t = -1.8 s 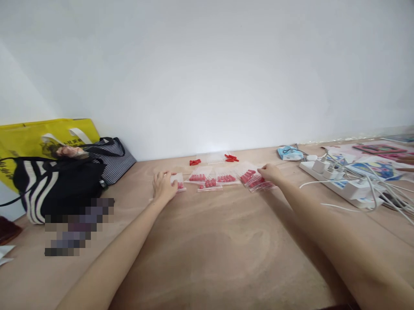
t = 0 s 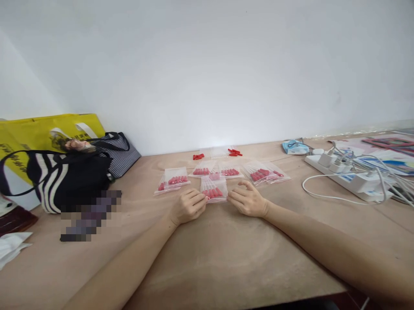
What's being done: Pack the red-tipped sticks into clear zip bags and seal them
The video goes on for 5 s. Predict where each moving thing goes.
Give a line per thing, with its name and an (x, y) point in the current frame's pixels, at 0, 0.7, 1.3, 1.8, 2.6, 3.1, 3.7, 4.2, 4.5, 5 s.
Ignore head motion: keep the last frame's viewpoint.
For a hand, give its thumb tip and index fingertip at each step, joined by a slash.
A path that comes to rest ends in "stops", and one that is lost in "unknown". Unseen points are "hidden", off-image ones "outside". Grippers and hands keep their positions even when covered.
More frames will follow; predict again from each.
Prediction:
clear zip bag of red-tipped sticks: (214, 189) (212, 191) (215, 190) (213, 191) (214, 193) (211, 199) (187, 171) stops
clear zip bag of red-tipped sticks: (258, 173) (258, 173) (258, 173) (258, 173) (258, 173) (258, 173) (258, 173) (262, 174) (263, 170) (219, 186)
left hand: (208, 202)/(210, 202) (217, 204)/(218, 204) (207, 201)/(212, 199) (211, 204)/(216, 203) (208, 206)/(214, 206) (202, 213)/(206, 216) (180, 173)/(178, 173) (193, 186)/(194, 183) (200, 194)/(203, 193) (212, 201)/(216, 197)
right hand: (232, 199)/(230, 202) (226, 199)/(224, 202) (231, 194)/(228, 196) (221, 200)/(218, 202) (229, 196)/(231, 197) (227, 203)/(233, 205) (262, 171)/(274, 170) (264, 167)/(267, 171) (262, 163)/(266, 167) (224, 187)/(231, 186)

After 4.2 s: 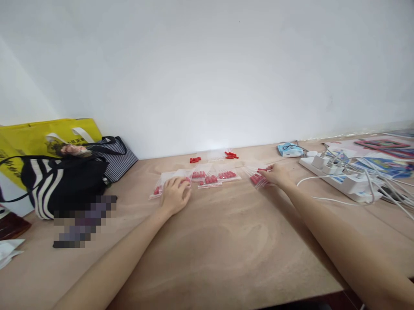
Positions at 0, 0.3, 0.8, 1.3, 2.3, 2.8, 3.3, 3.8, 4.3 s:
clear zip bag of red-tipped sticks: (256, 177) (257, 173) (213, 189) (211, 191) (210, 191) (209, 191) stops
left hand: (189, 189)/(190, 186) (196, 197)/(199, 196) (208, 205)/(211, 200) (204, 202)/(208, 206) (202, 201)/(206, 202) (201, 200)/(206, 201) (203, 202)/(208, 201) (213, 204)/(215, 205) (212, 206)/(214, 206)
right hand: (259, 169)/(263, 174) (256, 166)/(261, 169) (219, 190)/(226, 189) (230, 199)/(223, 198) (229, 196)/(230, 199) (229, 196)/(231, 198) (227, 199)/(226, 199) (220, 203)/(223, 205) (218, 204)/(217, 206)

